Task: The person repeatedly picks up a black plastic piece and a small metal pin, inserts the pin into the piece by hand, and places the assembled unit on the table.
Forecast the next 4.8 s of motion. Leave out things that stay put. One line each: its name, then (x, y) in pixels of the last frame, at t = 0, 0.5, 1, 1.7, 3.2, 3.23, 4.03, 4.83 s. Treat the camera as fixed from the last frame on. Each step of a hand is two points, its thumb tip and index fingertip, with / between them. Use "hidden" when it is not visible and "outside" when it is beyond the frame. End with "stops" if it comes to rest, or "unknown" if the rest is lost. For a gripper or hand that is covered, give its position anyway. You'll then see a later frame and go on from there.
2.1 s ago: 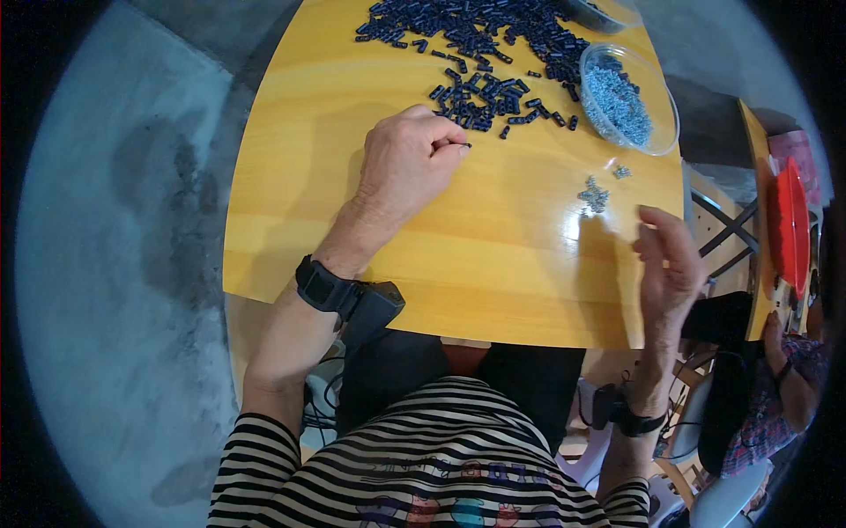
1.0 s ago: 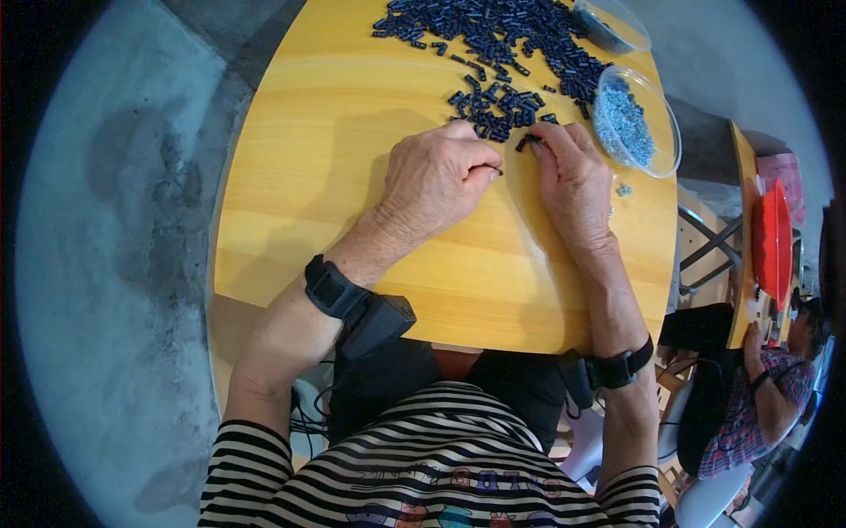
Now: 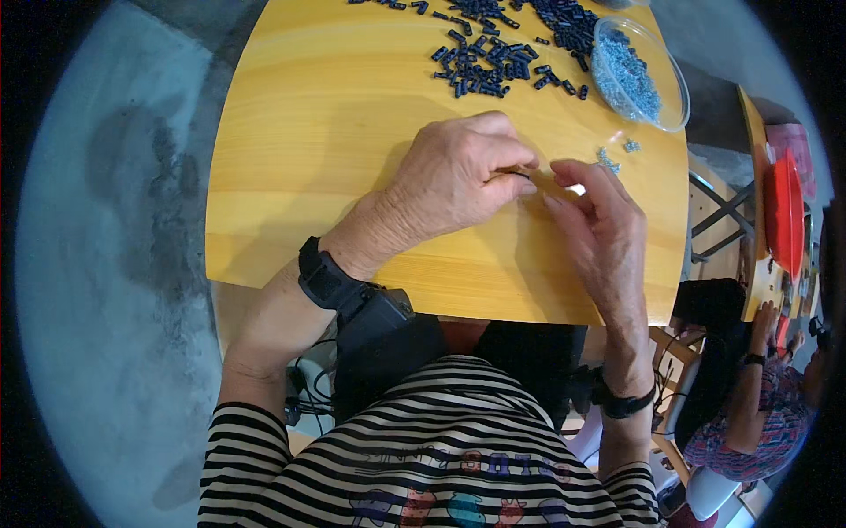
black plastic clip piece: (520, 173) (476, 120) (514, 143) (520, 169) (546, 188) (547, 186) (550, 193) (545, 183)
small metal spring pin: hidden hidden hidden (585, 185) (558, 180) (559, 180) hidden (550, 180)
left hand: (517, 177)/(523, 164) (472, 129)/(474, 120) (503, 146)/(507, 136) (510, 172)/(519, 160) (529, 186)/(536, 178) (528, 186)/(536, 178) (537, 187)/(537, 188) (531, 174)/(534, 178)
right hand: (556, 203)/(564, 178) (548, 157)/(548, 133) (634, 218)/(639, 204) (596, 190)/(603, 189) (574, 185)/(559, 166) (572, 185)/(558, 167) (556, 197)/(557, 180) (560, 188)/(547, 174)

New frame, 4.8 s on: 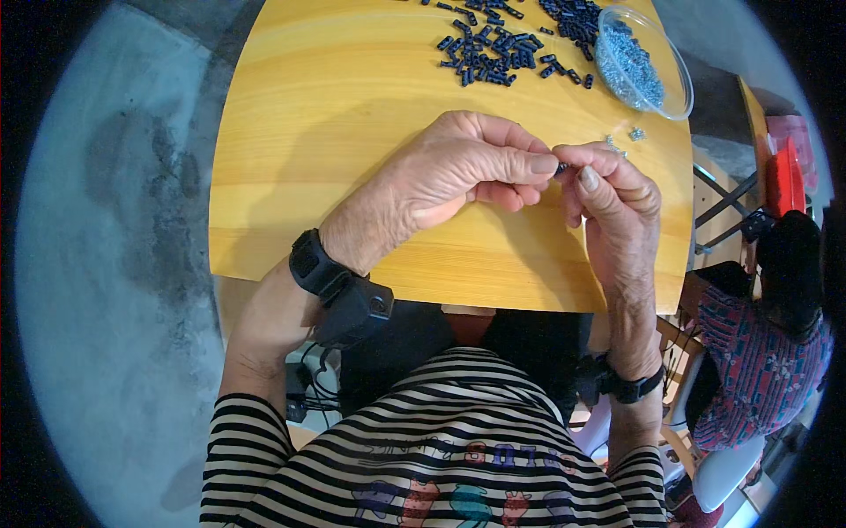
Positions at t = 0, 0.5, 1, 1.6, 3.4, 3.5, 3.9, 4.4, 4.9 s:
black plastic clip piece: (518, 124) (518, 124) (518, 124) hidden hidden hidden hidden (515, 124) (555, 151)
black plastic clip piece: (559, 169) (562, 174) (563, 175) (565, 176) (557, 166) (557, 166) (531, 108) (503, 62) (516, 89)
small metal spring pin: (563, 166) (568, 173) (567, 174) (567, 175) (560, 166) (560, 166) (533, 107) (504, 60) (518, 86)
left hand: (546, 160)/(548, 165) (552, 169)/(549, 170) (555, 178)/(548, 181) (548, 168)/(555, 168) (544, 161)/(549, 157) (545, 161)/(549, 157) (523, 112)/(536, 102) (487, 67)/(500, 56) (500, 87)/(514, 79)
right hand: (573, 173)/(560, 161) (579, 167)/(562, 153) (573, 174)/(560, 158) (584, 166)/(561, 154) (568, 160)/(558, 144) (568, 160)/(558, 144) (600, 126)/(582, 113) (526, 127)/(528, 114) (563, 153)/(554, 146)

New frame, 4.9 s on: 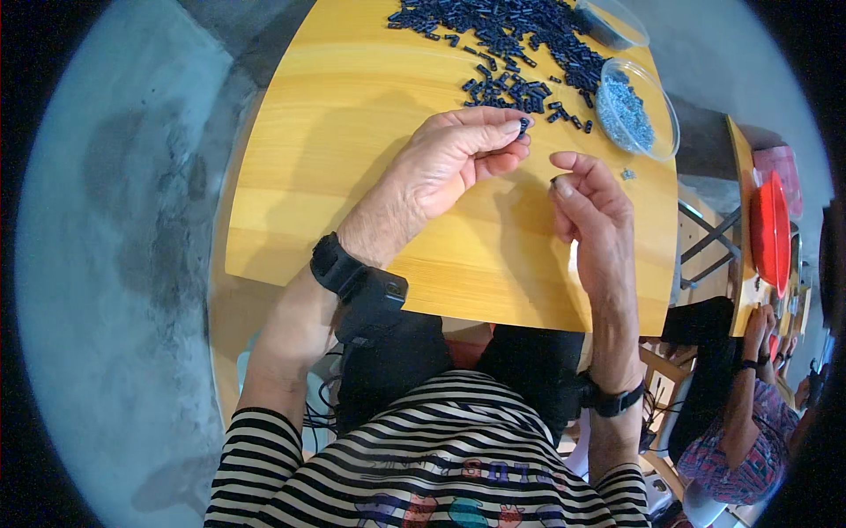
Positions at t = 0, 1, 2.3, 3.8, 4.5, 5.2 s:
black plastic clip piece: (554, 182) (547, 300) (564, 175) (570, 176) (558, 182) (561, 185)
black plastic clip piece: (524, 127) (536, 160) (555, 184) (554, 188) stops
small metal spring pin: (525, 124) (537, 158) (557, 183) (557, 187) hidden hidden
left hand: (510, 124)/(522, 119) (534, 157)/(546, 149) (543, 181)/(549, 182) stops
right hand: (561, 184)/(553, 179) (561, 307)/(542, 289) (569, 176)/(564, 161) (574, 178)/(567, 162) (556, 185)/(559, 172) (571, 184)/(562, 174)

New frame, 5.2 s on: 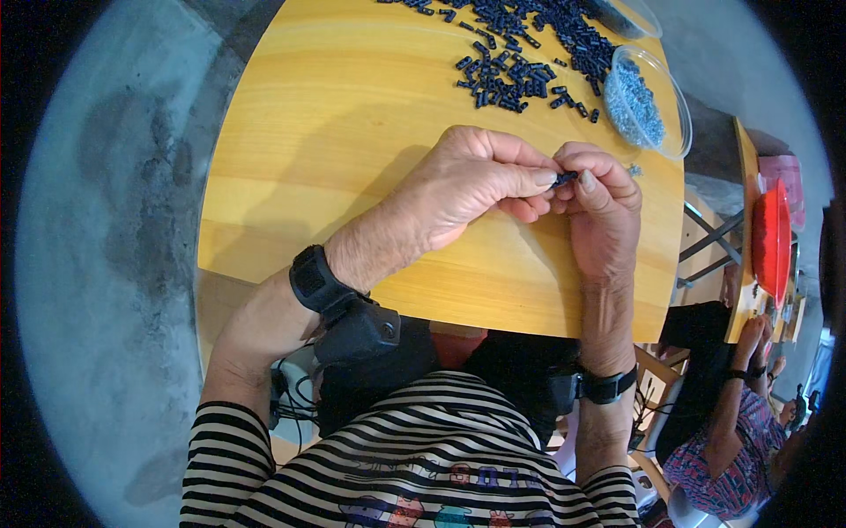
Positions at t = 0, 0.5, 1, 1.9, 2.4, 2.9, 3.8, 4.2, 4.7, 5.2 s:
black plastic clip piece: (568, 177) (567, 185) (567, 185) (562, 179) (566, 189) (565, 190) (559, 193) (552, 192) (535, 187) (535, 185)
black plastic clip piece: (558, 182) (558, 188) (556, 191) (554, 184) (558, 193) (553, 199) (554, 195) (549, 193) (532, 188) (532, 187)
left hand: (552, 175)/(555, 179) (553, 183)/(554, 184) (556, 179)/(560, 184) (552, 196)/(554, 184) (553, 197)/(556, 190) (549, 188)/(554, 189) (550, 208)/(554, 196) (538, 199)/(548, 186) (525, 196)/(530, 184) (524, 192)/(526, 179)
right hand: (580, 176)/(569, 164) (578, 185)/(569, 163) (578, 183)/(575, 169) (575, 179)/(567, 165) (574, 188)/(568, 177) (574, 189)/(567, 179) (564, 194)/(562, 177) (557, 194)/(557, 167) (542, 190)/(539, 167) (548, 180)/(545, 162)

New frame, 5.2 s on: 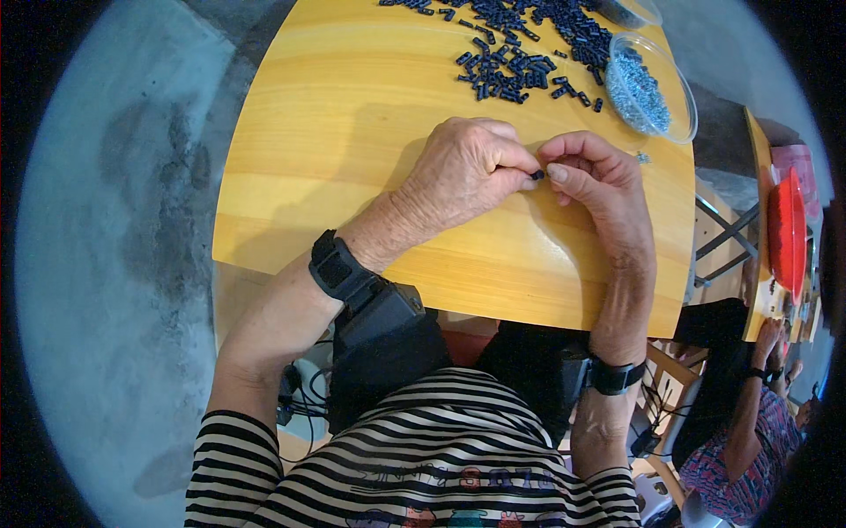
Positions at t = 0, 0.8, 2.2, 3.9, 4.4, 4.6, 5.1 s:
black plastic clip piece: (538, 174) (530, 180) hidden (558, 154) (559, 155) (551, 162) (550, 165)
black plastic clip piece: (535, 177) (529, 183) hidden (554, 158) (557, 159) (546, 165) (545, 167)
left hand: (527, 182)/(529, 169) (523, 184)/(527, 174) (543, 172)/(539, 172) (537, 157)/(536, 152) (538, 163)/(538, 157) (539, 177)/(539, 162) (540, 180)/(538, 165)
right hand: (550, 169)/(547, 151) (536, 173)/(532, 160) (568, 58)/(527, 69) (562, 155)/(559, 147) (564, 156)/(560, 148) (561, 158)/(556, 151) (558, 163)/(555, 155)

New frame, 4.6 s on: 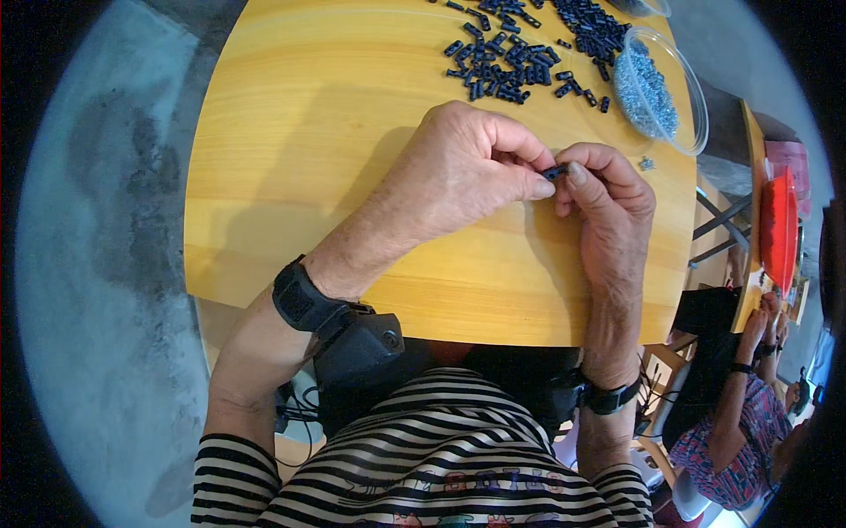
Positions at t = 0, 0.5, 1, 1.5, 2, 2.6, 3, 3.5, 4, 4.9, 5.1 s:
black plastic clip piece: (556, 170) (556, 174) (554, 178) (547, 177) (547, 176) (548, 176) (550, 175) hidden hidden hidden (536, 171)
black plastic clip piece: (551, 174) (550, 177) (552, 181) (546, 180) (546, 179) (547, 179) (549, 178) hidden hidden hidden (532, 174)
left hand: (544, 188)/(543, 169) (544, 192)/(542, 173) (544, 184)/(551, 170) (537, 184)/(540, 169) (536, 187)/(538, 170) (537, 187)/(537, 170) (539, 186)/(536, 171) (540, 179)/(541, 170) (536, 175)/(544, 171) (535, 188)/(542, 171) (526, 183)/(529, 169)
right hand: (568, 167)/(562, 158) (565, 173)/(562, 163) (565, 178)/(559, 163) (552, 171)/(549, 161) (553, 173)/(548, 158) (554, 172)/(551, 155) (629, 129)/(598, 118) (607, 45)/(537, 36) (603, 58)/(517, 56) (555, 77)/(492, 70) (587, 83)/(523, 72)

